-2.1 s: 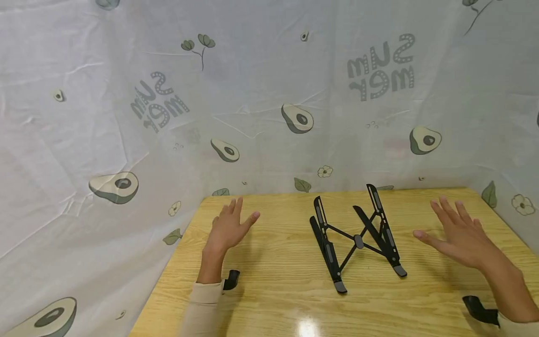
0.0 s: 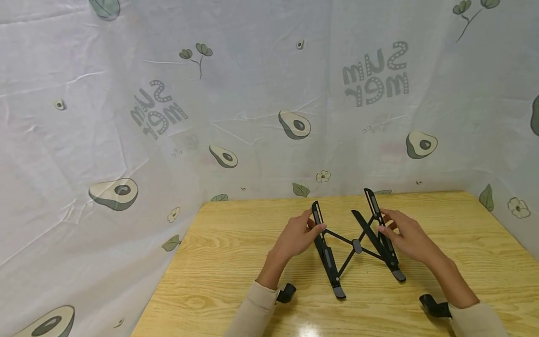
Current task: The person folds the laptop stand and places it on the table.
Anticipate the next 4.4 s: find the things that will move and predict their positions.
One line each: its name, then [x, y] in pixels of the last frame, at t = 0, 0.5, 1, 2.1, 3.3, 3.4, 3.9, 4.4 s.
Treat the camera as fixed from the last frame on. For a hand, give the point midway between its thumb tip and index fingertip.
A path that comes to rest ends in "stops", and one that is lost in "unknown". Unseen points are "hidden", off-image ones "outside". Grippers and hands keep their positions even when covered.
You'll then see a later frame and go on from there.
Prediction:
left hand: [314, 216] [315, 223] stops

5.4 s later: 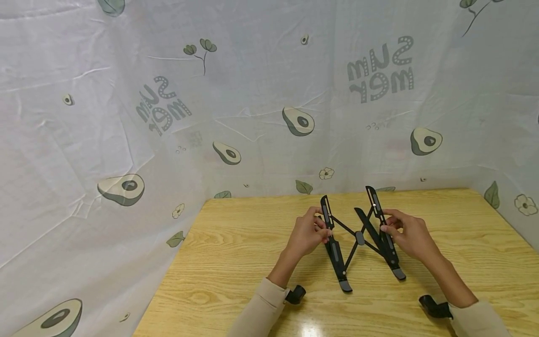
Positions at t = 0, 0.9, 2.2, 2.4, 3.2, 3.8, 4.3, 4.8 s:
right hand: [374, 219] [370, 221] [368, 222] [367, 223] [366, 223] [365, 224] [362, 225] [360, 225]

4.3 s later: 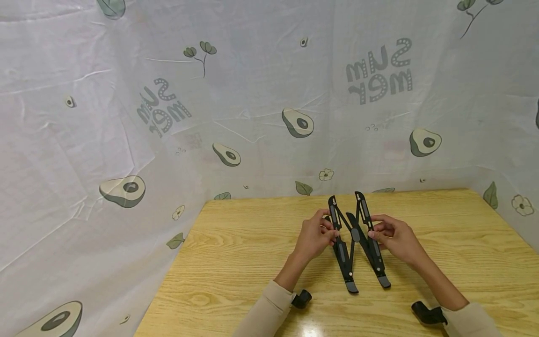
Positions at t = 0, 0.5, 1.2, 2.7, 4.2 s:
left hand: [329, 221] [331, 221] [333, 221] [340, 222] [344, 223]

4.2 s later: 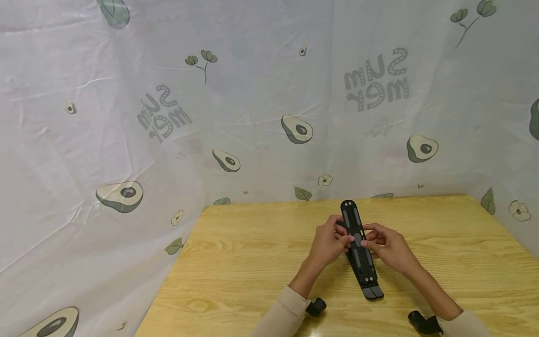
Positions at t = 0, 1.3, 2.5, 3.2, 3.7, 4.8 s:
left hand: [343, 227] [337, 223] [353, 269] [356, 274] [352, 274] [344, 270]
right hand: [354, 235] [359, 255] [347, 206] [342, 207] [345, 207] [356, 207]

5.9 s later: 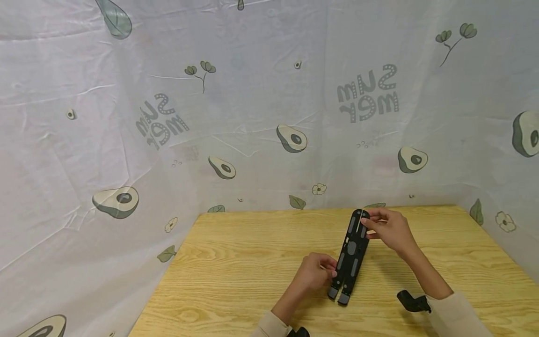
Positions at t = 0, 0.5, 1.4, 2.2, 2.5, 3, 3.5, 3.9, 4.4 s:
left hand: [331, 270] [328, 267] [326, 260] [322, 252] [322, 250] [321, 247] [321, 246] [321, 245] [325, 245]
right hand: [357, 216] [361, 220] [368, 225] [368, 228] [367, 231] [366, 234] [366, 237] [367, 237] [373, 237]

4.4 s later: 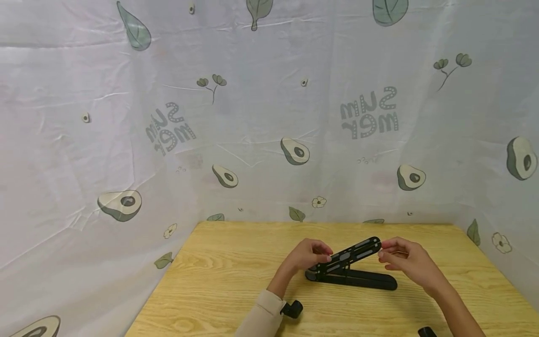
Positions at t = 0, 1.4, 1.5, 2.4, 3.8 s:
left hand: [325, 257] [326, 276] [326, 275] [321, 273] [319, 264]
right hand: [373, 250] [376, 265] [375, 265] [376, 268] [376, 272]

